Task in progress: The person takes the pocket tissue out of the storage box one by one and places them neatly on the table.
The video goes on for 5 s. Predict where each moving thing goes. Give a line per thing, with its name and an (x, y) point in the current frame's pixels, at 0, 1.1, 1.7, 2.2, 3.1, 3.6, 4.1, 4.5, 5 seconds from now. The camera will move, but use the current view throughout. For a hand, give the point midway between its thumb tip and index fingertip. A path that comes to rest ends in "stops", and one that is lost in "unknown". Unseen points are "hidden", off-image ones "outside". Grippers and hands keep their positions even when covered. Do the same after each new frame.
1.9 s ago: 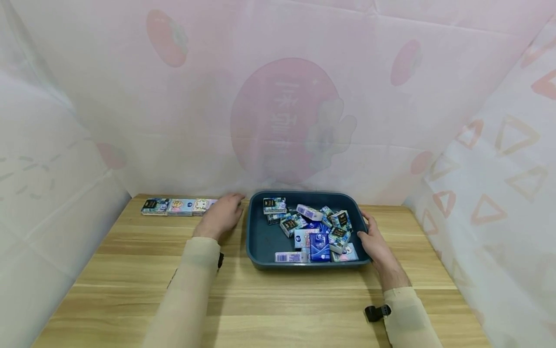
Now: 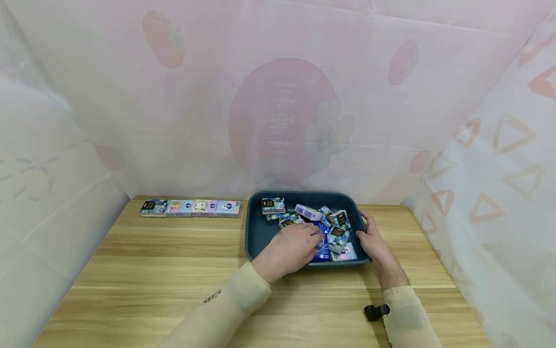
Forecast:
dark blue tissue pack: (321, 249) (320, 249) (315, 242) (303, 231) (265, 215) (245, 209) (233, 207) (230, 212) (230, 217)
left hand: (313, 243) (313, 252) (312, 244) (301, 232) (265, 213) (244, 207) (230, 207) (228, 212) (226, 217)

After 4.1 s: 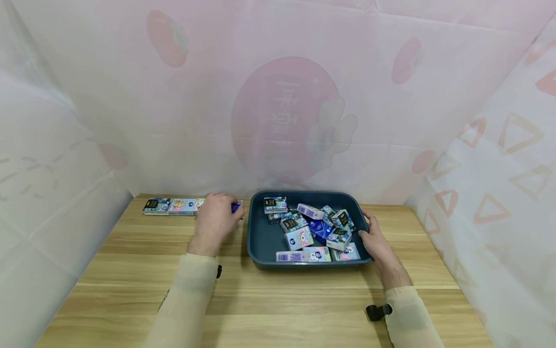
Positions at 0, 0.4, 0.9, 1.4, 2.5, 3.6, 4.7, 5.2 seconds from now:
dark blue tissue pack: (235, 206) (233, 211) (232, 215) (231, 222) (234, 223) (226, 226) stops
lilac cartoon tissue pack: (289, 256) (289, 256) (289, 256) (289, 256) (289, 256) (289, 256) (299, 254) (290, 241)
left hand: (232, 205) (230, 211) (229, 216) (229, 225) (232, 223) (281, 236) (296, 254) (288, 240)

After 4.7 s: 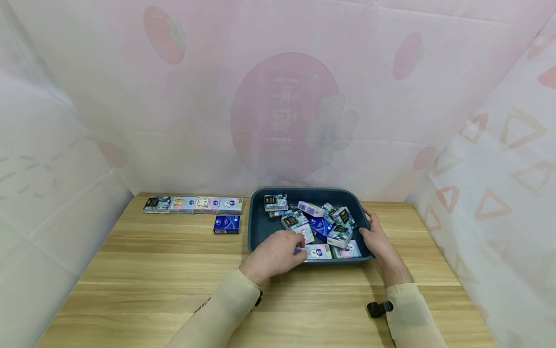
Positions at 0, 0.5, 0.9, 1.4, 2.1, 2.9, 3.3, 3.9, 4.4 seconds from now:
lilac cartoon tissue pack: (300, 251) (291, 238) (272, 222) (242, 208) (212, 205) (202, 214) (201, 219) (202, 223) (205, 223)
left hand: (296, 251) (288, 238) (271, 221) (241, 207) (214, 205) (203, 215) (202, 221) (201, 227) (203, 227)

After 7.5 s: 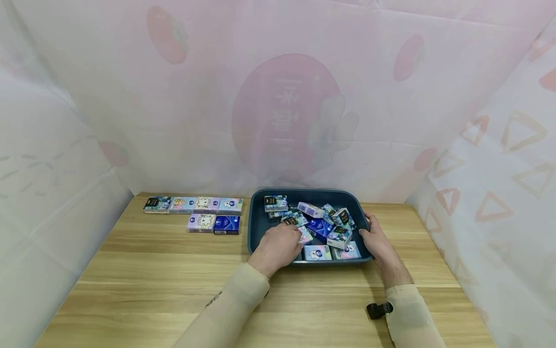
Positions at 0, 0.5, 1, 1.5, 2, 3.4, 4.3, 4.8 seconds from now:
light blue cartoon tissue pack: (305, 236) (305, 236) (306, 235) (304, 230) (293, 219) (226, 202) (188, 205) (175, 211)
left hand: (292, 242) (290, 238) (291, 238) (291, 236) (280, 223) (215, 202) (180, 207) (166, 213)

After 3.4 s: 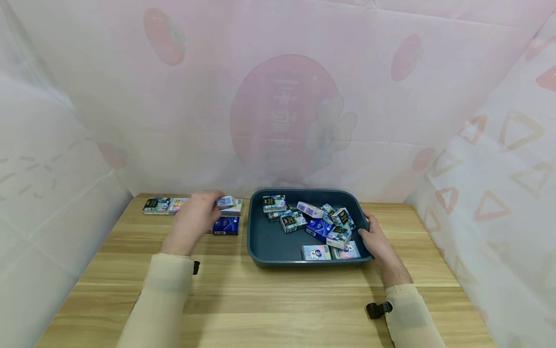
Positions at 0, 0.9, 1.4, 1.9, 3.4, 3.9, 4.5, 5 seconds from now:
light blue cartoon tissue pack: (225, 202) (187, 206) (174, 212) (175, 221) hidden (174, 223) stops
left hand: (215, 203) (179, 208) (165, 214) (163, 222) (195, 215) (222, 213) (254, 216) (272, 221)

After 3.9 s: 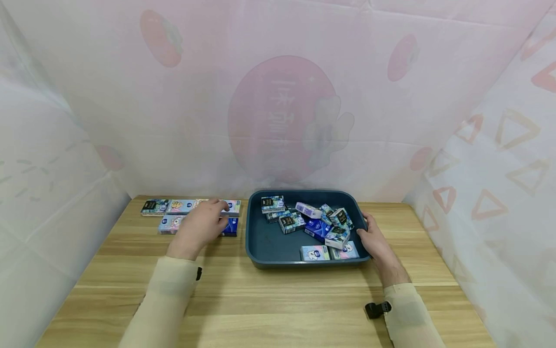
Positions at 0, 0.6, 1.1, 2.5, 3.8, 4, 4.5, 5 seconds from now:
black and teal floral tissue pack: (291, 222) (291, 222) (291, 222) (296, 222) (293, 228) (293, 228) (289, 224) (277, 211)
left hand: (221, 214) (252, 217) (271, 222) (291, 228) (286, 228) (285, 228) (282, 225) (270, 213)

